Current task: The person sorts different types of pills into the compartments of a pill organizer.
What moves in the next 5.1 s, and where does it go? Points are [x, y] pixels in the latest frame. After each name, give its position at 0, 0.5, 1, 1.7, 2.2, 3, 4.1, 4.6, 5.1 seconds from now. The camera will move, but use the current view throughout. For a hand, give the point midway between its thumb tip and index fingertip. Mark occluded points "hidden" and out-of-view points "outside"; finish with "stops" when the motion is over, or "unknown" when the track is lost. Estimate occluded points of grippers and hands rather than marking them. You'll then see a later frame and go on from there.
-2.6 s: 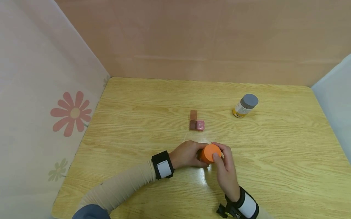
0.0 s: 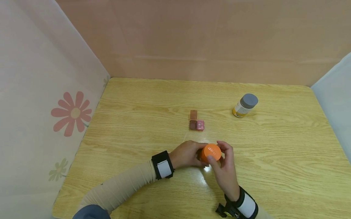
orange bottle cap: [213, 152] [213, 152] [213, 152] [213, 152] [215, 151] [249, 149] [246, 158] stops
right hand: [216, 149] [218, 148] [218, 147] [213, 153] [215, 151] [250, 149] [248, 153] [225, 153] [215, 151]

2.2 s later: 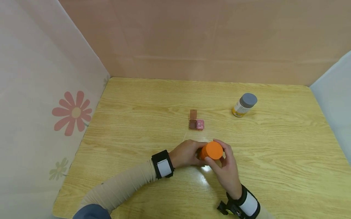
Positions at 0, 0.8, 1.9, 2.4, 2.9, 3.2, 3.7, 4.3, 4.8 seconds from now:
orange bottle cap: [214, 150] [248, 148] [245, 157] stops
left hand: [214, 158] [214, 159] [214, 159] [213, 158] [211, 154] [211, 155] [193, 138] [193, 125] [194, 127]
right hand: [215, 150] [250, 149] [247, 152] [224, 152] [215, 150] [210, 155] stops

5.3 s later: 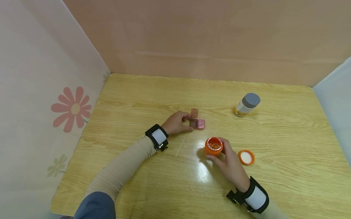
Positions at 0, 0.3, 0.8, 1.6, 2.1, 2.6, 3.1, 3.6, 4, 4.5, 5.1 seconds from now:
orange pill bottle: [213, 147] [221, 134] [215, 123] [208, 122] stops
right hand: [215, 149] [224, 136] [219, 124] [210, 123] stops

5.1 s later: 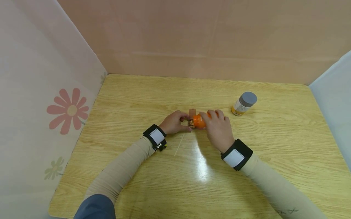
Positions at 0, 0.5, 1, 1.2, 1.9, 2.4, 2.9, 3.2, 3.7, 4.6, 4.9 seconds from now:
orange pill bottle: [203, 120] [205, 122] [210, 122] [209, 123] [203, 138] [199, 148] stops
left hand: [194, 126] [194, 126] [194, 126] [194, 126] [194, 126] [194, 126] [193, 124] [185, 122] [193, 129] [203, 148] [205, 153]
right hand: [207, 120] [208, 122] [212, 121] [211, 123] [206, 138] [201, 151] [201, 152] [201, 152] [200, 152] [202, 152] [213, 149]

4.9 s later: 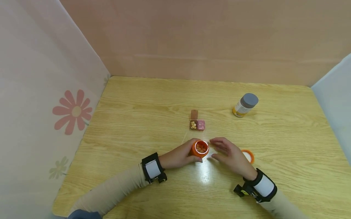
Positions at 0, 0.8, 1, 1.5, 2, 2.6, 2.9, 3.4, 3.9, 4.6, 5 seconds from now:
orange bottle cap: [247, 156] [247, 156] [247, 156] [246, 157] [246, 147] [239, 146] [233, 145] [222, 144] [211, 144] [202, 147] [202, 147]
right hand: [214, 150] [248, 158] [249, 159] [249, 160] [251, 149] [243, 146] [237, 145] [227, 144] [214, 145] [203, 151] [203, 150]

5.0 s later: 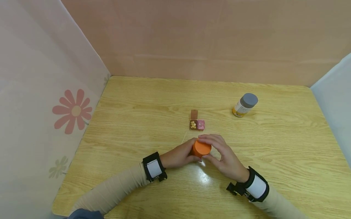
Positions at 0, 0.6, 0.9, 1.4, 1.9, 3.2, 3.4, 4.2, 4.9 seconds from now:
right hand: [203, 150] [207, 147] [205, 147] [203, 147] [204, 146] [204, 143] [206, 142] [204, 144] [204, 147]

